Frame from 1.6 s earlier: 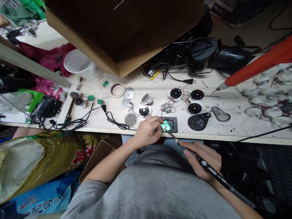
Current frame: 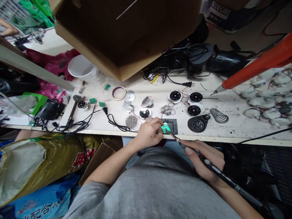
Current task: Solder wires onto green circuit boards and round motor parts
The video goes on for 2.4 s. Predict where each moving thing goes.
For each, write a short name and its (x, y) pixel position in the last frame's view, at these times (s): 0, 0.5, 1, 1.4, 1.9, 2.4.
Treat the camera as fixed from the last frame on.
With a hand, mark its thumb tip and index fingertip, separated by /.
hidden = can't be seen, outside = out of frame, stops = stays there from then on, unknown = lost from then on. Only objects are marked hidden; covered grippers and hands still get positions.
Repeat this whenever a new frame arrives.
soldering iron: (206, 162) (209, 163) (202, 164) (199, 166) (206, 169) (209, 171)
right hand: (187, 146)/(180, 143) (189, 148)/(182, 144) (185, 149)/(177, 146) (183, 150)/(176, 148) (188, 151)/(180, 147) (189, 152)/(183, 147)

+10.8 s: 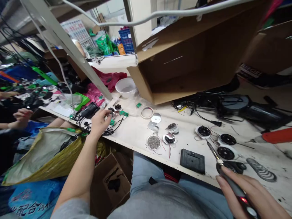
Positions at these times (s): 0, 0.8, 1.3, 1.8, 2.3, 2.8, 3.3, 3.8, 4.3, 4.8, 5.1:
soldering iron: (237, 192) (246, 195) (248, 212) (236, 194) (233, 196) (233, 195) (221, 150) (212, 139) (218, 153) (224, 156) (212, 153)
green circuit board: (138, 105) (138, 105) (138, 105) (138, 105) (138, 105) (138, 106) (143, 112) (162, 164) (171, 173) hidden hidden
round motor with black disc: (204, 131) (204, 131) (204, 131) (204, 131) (204, 131) (204, 131) (204, 131) (205, 131) (201, 144) (204, 148) (196, 146)
right hand: (226, 190)/(218, 170) (230, 187)/(233, 176) (223, 180)/(222, 172) (214, 169)/(212, 160) (212, 169)/(216, 160) (212, 167)/(219, 161) (208, 145)/(212, 134) (203, 133)/(208, 121) (198, 149)/(205, 133) (204, 151)/(206, 136) (197, 150)/(199, 135)

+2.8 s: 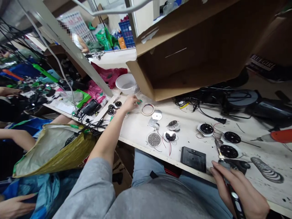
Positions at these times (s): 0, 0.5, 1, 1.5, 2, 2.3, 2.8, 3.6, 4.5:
soldering iron: (233, 193) (222, 147) (214, 136) (219, 150) (225, 154) (213, 150) (214, 150) (219, 168) (218, 171)
green circuit board: (138, 102) (142, 109) (161, 161) (170, 169) hidden hidden hidden (191, 153) (190, 156)
round motor with black disc: (207, 129) (207, 129) (207, 128) (201, 141) (205, 145) (196, 142) (195, 143) stops
left hand: (137, 104)/(140, 102) (136, 102)/(132, 103) (170, 148)/(164, 148) (188, 157)/(180, 156) (198, 167)/(193, 168) (205, 175)/(204, 178) (189, 161)/(190, 166) (198, 157)/(188, 155) (198, 157)/(190, 157)
right hand: (212, 164)/(220, 159) (209, 142)/(214, 131) (204, 130)/(210, 118) (199, 145)/(207, 130) (204, 148)/(207, 133) (198, 147)/(200, 132) (196, 147)/(200, 132) (198, 154)/(202, 145) (198, 156)/(200, 148)

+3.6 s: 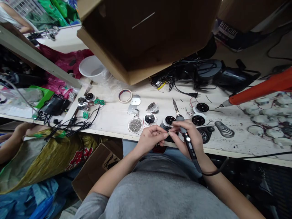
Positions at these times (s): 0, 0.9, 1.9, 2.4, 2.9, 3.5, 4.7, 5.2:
soldering iron: (188, 139) (187, 142) (223, 163) (209, 153) (206, 149) (205, 148) (221, 154) (223, 156)
left hand: (172, 134)/(165, 134) (172, 134)/(167, 136) (164, 129)/(165, 130) (164, 128)/(165, 130) stops
right hand: (172, 131)/(173, 123) (173, 132)/(173, 126) (201, 149)/(195, 137) (191, 141)/(186, 135) (188, 138)/(183, 134) (188, 137)/(183, 134) (198, 140)/(192, 137) (199, 142)/(195, 137)

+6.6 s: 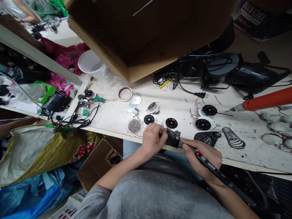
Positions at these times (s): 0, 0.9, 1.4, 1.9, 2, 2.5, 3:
soldering iron: (203, 159) (225, 171) (212, 171) (201, 172) (200, 170) (192, 159) (185, 161)
green circuit board: hidden hidden (150, 136) (150, 136) (151, 136) (158, 137) (165, 141)
round motor with black disc: (172, 123) (172, 123) (172, 123) (172, 123) (172, 123) (169, 119) (166, 120)
right hand: (185, 142)/(180, 141) (200, 151)/(195, 145) (192, 153)/(189, 144) (185, 150)/(182, 141) (184, 148)/(181, 141) (181, 140)/(179, 133) (175, 143)/(172, 137)

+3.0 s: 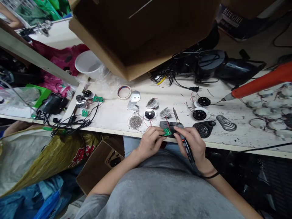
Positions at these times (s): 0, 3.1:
soldering iron: (187, 147) (205, 145)
right hand: (176, 133)/(173, 126) (191, 130)/(198, 126)

